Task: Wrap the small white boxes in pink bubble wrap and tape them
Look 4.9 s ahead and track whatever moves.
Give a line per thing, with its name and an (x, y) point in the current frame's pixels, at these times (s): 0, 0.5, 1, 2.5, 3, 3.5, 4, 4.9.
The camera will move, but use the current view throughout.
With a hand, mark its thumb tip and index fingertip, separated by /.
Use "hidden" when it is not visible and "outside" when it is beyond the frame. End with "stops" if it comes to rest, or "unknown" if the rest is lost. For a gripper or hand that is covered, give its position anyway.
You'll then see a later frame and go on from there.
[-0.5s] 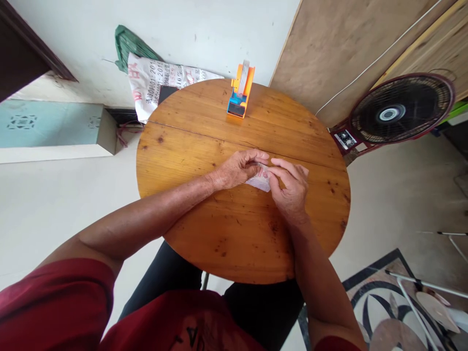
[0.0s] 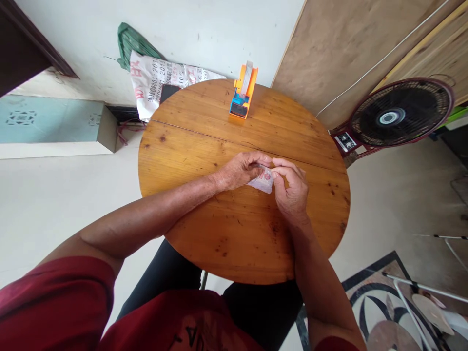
left hand: (266, 172)/(272, 166) (267, 172)/(271, 168) (265, 172)/(270, 166) (268, 175)/(269, 166) (270, 175)/(268, 169) (265, 173)/(267, 171) (265, 173)/(268, 175) (264, 173)/(267, 175)
right hand: (275, 172)/(269, 174) (271, 176)/(265, 177) (272, 182)/(275, 163) (268, 178)/(270, 169) (272, 174)/(267, 173) (270, 174)/(264, 177) (270, 175)/(264, 177) (279, 176)/(271, 173)

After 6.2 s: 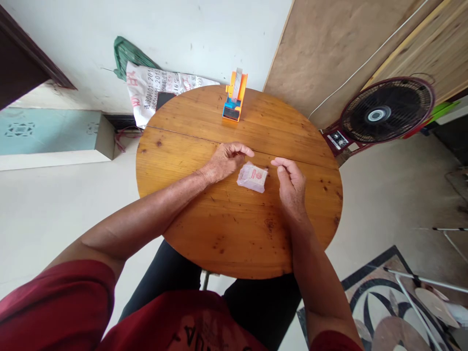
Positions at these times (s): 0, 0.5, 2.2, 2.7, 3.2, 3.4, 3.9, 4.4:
pink bubble wrap sheet: (252, 177) (252, 177) (252, 177) (252, 177) (252, 177) (252, 177) (256, 177) (242, 186)

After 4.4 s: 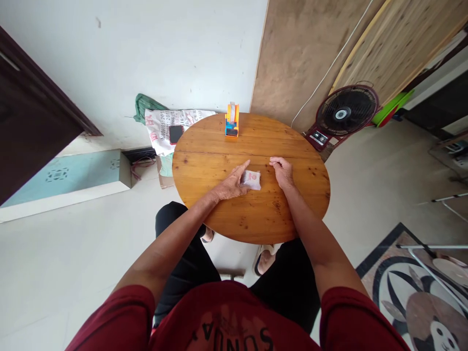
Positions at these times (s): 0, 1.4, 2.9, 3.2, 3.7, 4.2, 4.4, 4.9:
left hand: (249, 190)/(249, 160) (237, 166)/(239, 164) (235, 176)/(230, 166) (235, 177)/(230, 167) (235, 180)/(232, 169) (239, 190)/(238, 165) (242, 192)/(242, 166) (243, 189)/(242, 168)
right hand: (273, 162)/(270, 160) (269, 176)/(261, 168) (267, 186)/(268, 176) (267, 186)/(267, 175) (268, 189)/(268, 178) (268, 187)/(267, 180) (268, 177)/(265, 169) (256, 177)/(253, 175)

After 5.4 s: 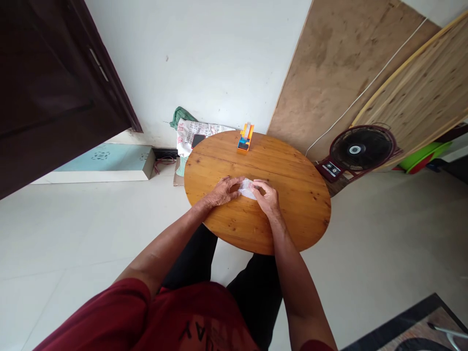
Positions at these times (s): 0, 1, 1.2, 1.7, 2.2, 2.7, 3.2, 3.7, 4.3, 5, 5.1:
pink bubble wrap sheet: (248, 189) (250, 191) (251, 189) (254, 186) (258, 181) (256, 183) (262, 185) (262, 182) (263, 182) (264, 177) (263, 178)
left hand: (240, 194)/(245, 179) (249, 200)/(248, 178) (249, 204)/(247, 175) (249, 207)/(249, 173) (250, 204)/(252, 183) (249, 203)/(253, 184) (251, 180)/(251, 177) (260, 166)/(259, 170) (261, 171)/(258, 171) (247, 163)/(246, 162) unknown
right hand: (252, 187)/(251, 185) (260, 180)/(256, 181) (262, 176)/(258, 176) (272, 158)/(269, 162) unknown

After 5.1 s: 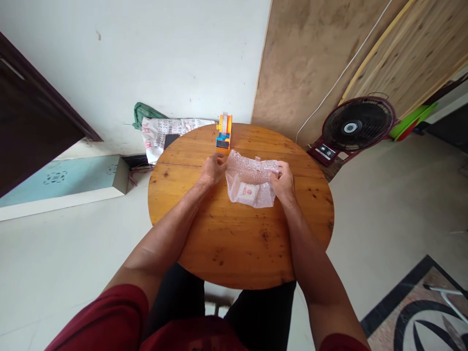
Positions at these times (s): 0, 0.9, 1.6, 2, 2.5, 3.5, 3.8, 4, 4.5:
pink bubble wrap sheet: (252, 180) (251, 184) (246, 194) stops
right hand: (269, 174)/(273, 163) (269, 180)/(270, 163) (268, 179)/(268, 167) (268, 179)/(267, 168) (268, 178)/(267, 168) (271, 179)/(266, 176) (270, 180)/(267, 174) (274, 177)/(269, 173) (264, 185)/(263, 186)

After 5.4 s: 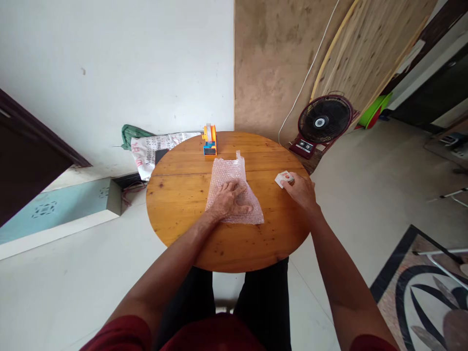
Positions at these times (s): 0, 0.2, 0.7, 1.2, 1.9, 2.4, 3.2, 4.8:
small white box with red logo: (284, 179) (283, 181) (285, 178) (285, 178) (285, 178) (285, 178) (285, 178) (210, 179)
left hand: (250, 210)/(246, 189) (251, 212)/(245, 189) (250, 210)/(245, 187) (239, 193)/(239, 177) (235, 191)/(231, 178) (244, 208)/(242, 187) (245, 209)/(242, 186) (251, 182)/(247, 170)
right hand: (284, 181)/(286, 177) (277, 180)/(277, 171) (243, 175)/(244, 170) (245, 178)/(246, 170) (250, 177)/(250, 170) (250, 177)/(250, 170) (253, 178)/(251, 175) (210, 183)/(210, 172)

